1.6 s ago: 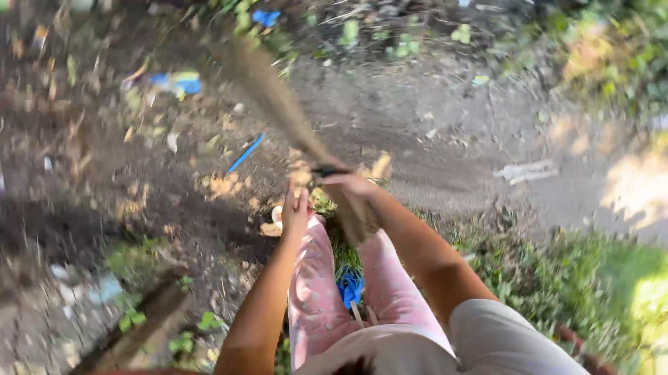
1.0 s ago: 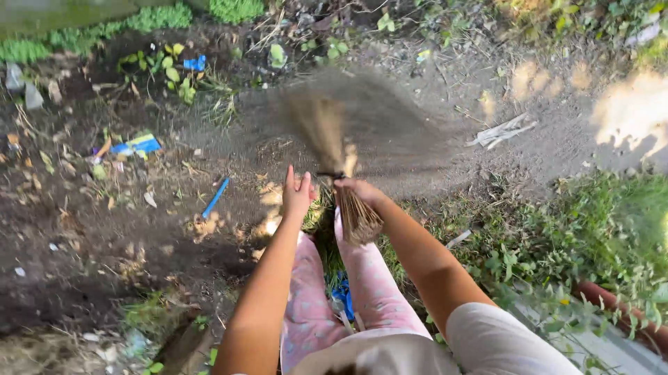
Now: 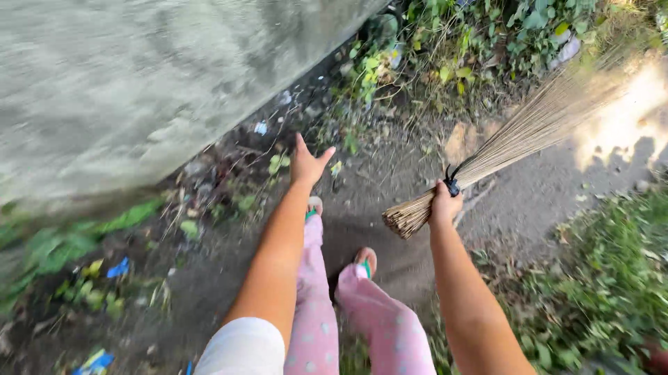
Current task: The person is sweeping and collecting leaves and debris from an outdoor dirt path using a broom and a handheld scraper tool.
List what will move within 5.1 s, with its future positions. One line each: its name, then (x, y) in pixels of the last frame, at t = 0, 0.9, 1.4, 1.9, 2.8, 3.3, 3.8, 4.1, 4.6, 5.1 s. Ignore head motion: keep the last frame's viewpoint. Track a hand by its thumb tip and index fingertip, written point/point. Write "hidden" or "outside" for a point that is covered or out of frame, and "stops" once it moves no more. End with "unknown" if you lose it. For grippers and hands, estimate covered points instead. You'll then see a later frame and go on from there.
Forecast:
stick broom: (485, 161) (451, 128) (486, 200) (476, 343) hidden hidden hidden hidden hidden outside
long leafy vine: (374, 68) (388, 63) (413, 74) outside outside hidden hidden hidden outside outside
left hand: (332, 151)/(295, 133) (381, 92)/(378, 102) (384, 116)/(382, 134) outside unknown
right hand: (440, 179)/(446, 183) (414, 149)/(419, 154) (439, 219)/(439, 223) (398, 365)/(396, 363) unknown

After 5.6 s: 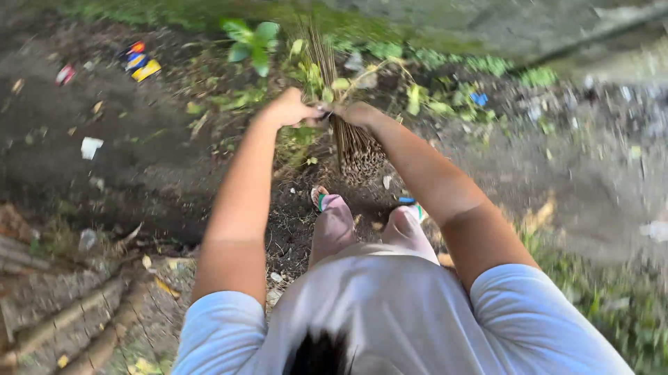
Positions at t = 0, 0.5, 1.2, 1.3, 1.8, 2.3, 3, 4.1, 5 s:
stick broom: (339, 115) (478, 171) (565, 142) (506, 125) (541, 158) (341, 151) (481, 130) (366, 112) (205, 107)
long leafy vine: (350, 83) (431, 103) (523, 94) (528, 87) (472, 101) (344, 109) (111, 137) stops
blue and yellow wrapper: (398, 138) (398, 138) (398, 138) (398, 138) (462, 108) hidden hidden hidden (25, 125)
small purple wrapper: (377, 133) (377, 133) (377, 133) (377, 133) (455, 112) hidden hidden hidden hidden
left hand: (323, 109)/(308, 102) (424, 99)/(424, 85) (498, 129)/(484, 116) (492, 130)/(479, 120) (459, 130)/(443, 122) (342, 158)/(332, 155) (349, 135)/(343, 130) (353, 129)/(352, 129) (180, 146)/(186, 146)
right hand: (324, 105)/(334, 109) (476, 192)/(478, 190) (546, 153)/(541, 164) (509, 160)/(499, 146) (547, 179)/(538, 178) (353, 172)/(349, 177) (473, 135)/(466, 143) (381, 135)/(380, 142) (207, 124)/(209, 125)

